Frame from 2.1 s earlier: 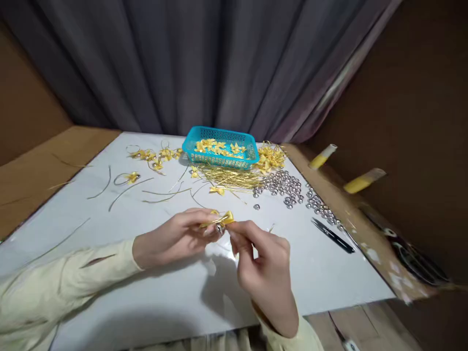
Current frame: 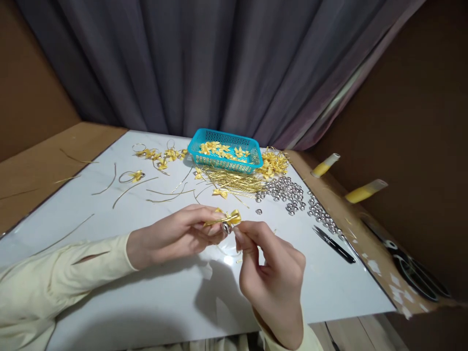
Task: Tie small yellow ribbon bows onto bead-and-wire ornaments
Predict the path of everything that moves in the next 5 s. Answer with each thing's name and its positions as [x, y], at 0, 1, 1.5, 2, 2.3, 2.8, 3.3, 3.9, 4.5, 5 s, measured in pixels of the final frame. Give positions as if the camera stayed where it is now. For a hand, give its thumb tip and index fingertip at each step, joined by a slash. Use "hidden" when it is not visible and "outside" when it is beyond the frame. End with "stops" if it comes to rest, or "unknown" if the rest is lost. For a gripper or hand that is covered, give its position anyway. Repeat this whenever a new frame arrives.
left hand: [227, 217]/[207, 230] [227, 222]/[221, 248] [224, 214]/[216, 228] [225, 216]/[213, 230] [225, 216]/[213, 231] [222, 216]/[210, 228] [218, 213]/[206, 225] [224, 212]/[217, 234] [226, 211]/[224, 238] [225, 208]/[218, 233]
right hand: [247, 237]/[236, 245] [241, 234]/[236, 247] [240, 239]/[237, 249] [242, 239]/[238, 252] [243, 240]/[240, 253] [239, 234]/[234, 249] [240, 230]/[232, 238] [240, 227]/[235, 239] stops

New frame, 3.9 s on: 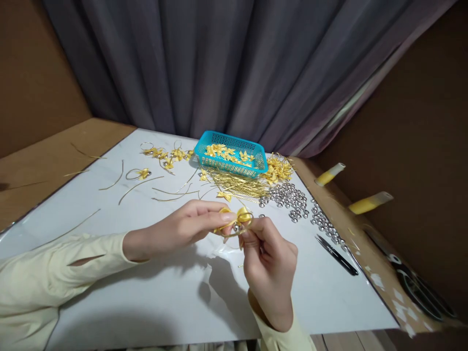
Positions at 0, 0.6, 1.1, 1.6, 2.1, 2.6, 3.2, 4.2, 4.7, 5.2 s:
yellow ribbon bow ornament with silver bead and gold loop: [237, 220] [238, 219] [238, 219] [239, 220] [240, 232] stops
left hand: [234, 216]/[226, 238] [236, 215]/[233, 243] [235, 212]/[226, 237] [236, 214]/[225, 239] [237, 228]/[230, 251] [240, 228]/[230, 250] [239, 230]/[232, 253] [234, 223]/[219, 239] [236, 223]/[222, 239] [236, 224]/[224, 246]
right hand: [247, 232]/[242, 244] [248, 229]/[244, 242] [245, 230]/[243, 242] [261, 239]/[254, 245] [258, 244]/[250, 247] [259, 249]/[248, 245] [258, 246]/[247, 243] [256, 247]/[243, 255] [258, 250]/[245, 263] [254, 245]/[242, 256]

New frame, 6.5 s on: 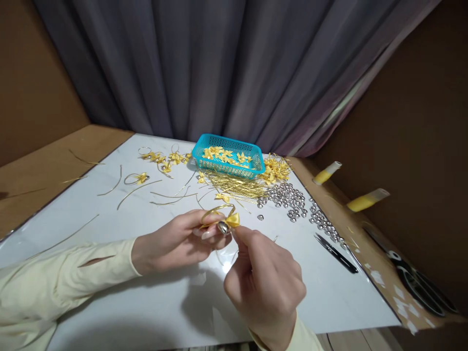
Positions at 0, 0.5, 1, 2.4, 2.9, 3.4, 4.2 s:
left hand: [224, 215]/[202, 234] [226, 218]/[219, 231] [225, 210]/[214, 231] [223, 213]/[207, 232] [226, 217]/[214, 234] [223, 215]/[217, 241] [226, 224]/[213, 238]
right hand: [250, 247]/[229, 238] [251, 242]/[232, 244] [233, 221]/[229, 236] [248, 239]/[231, 243] [247, 235]/[231, 244] [239, 221]/[230, 235] [245, 230]/[241, 241]

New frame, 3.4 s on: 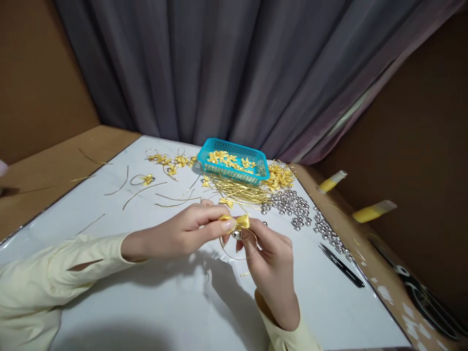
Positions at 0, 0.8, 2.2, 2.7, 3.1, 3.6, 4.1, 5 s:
yellow ribbon bow ornament with silver bead and gold loop: [237, 226] [239, 230] [237, 243] [238, 220] [236, 212] [236, 215] [236, 218] [231, 216]
left hand: [231, 221]/[224, 247] [232, 231]/[219, 244] [236, 239]/[228, 255] [238, 216]/[236, 231] [235, 212]/[228, 225] [235, 212]/[222, 226] [237, 215]/[224, 233] [231, 211]/[233, 224]
right hand: [246, 228]/[236, 242] [252, 238]/[247, 249] [240, 228]/[249, 247] [257, 218]/[243, 214] [257, 224]/[256, 222] [245, 228]/[252, 223] [238, 227]/[249, 219] [259, 213]/[263, 210]

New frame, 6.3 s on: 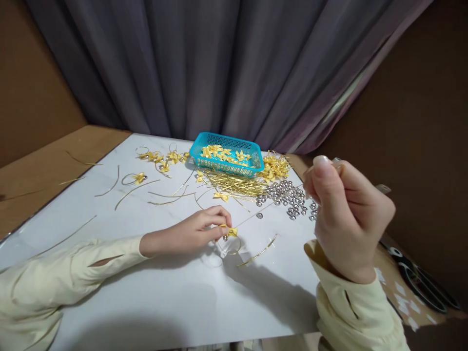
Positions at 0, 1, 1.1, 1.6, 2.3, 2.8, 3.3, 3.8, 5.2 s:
yellow ribbon bow ornament with silver bead and gold loop: [229, 234] [234, 248] [233, 247] [234, 250] [244, 254] [239, 250] [238, 251] [236, 246] [238, 240]
left hand: [229, 228]/[222, 242] [233, 240]/[225, 253] [234, 251]/[229, 255] [232, 241]/[229, 246] [238, 253]/[230, 259] [234, 247]/[228, 254] [235, 248]/[230, 257] [232, 243]/[231, 252] [235, 236]/[231, 246]
right hand: [321, 168]/[320, 205] [240, 246]/[244, 267] [241, 248]/[243, 269] [245, 250]/[248, 271] [247, 250]/[267, 264] [245, 248]/[252, 262] [244, 253]/[253, 269] [255, 237]/[256, 251] [250, 239]/[246, 242]

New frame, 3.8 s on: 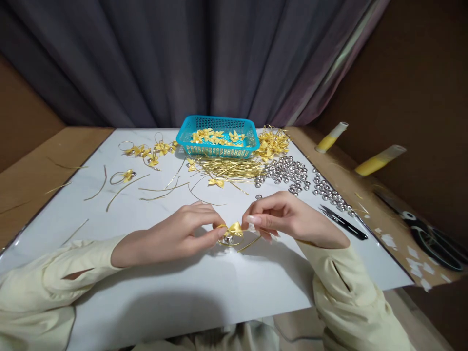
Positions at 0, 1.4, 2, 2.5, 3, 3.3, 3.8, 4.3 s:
yellow ribbon bow ornament with silver bead and gold loop: [230, 232] [229, 227] [230, 230] [230, 218] [224, 211] [223, 216] [224, 212] [226, 213]
left hand: [225, 230]/[225, 239] [226, 223]/[224, 234] [228, 226]/[225, 239] [225, 217]/[224, 229] [217, 217]/[214, 223] [222, 214]/[215, 225] [222, 209]/[217, 223] [221, 210]/[218, 225]
right hand: [247, 221]/[252, 235] [242, 224]/[238, 228] [242, 228]/[236, 236] [266, 209]/[254, 193] [277, 228]/[280, 239] [235, 232]/[232, 232] [229, 231]/[222, 237] [230, 233]/[220, 241]

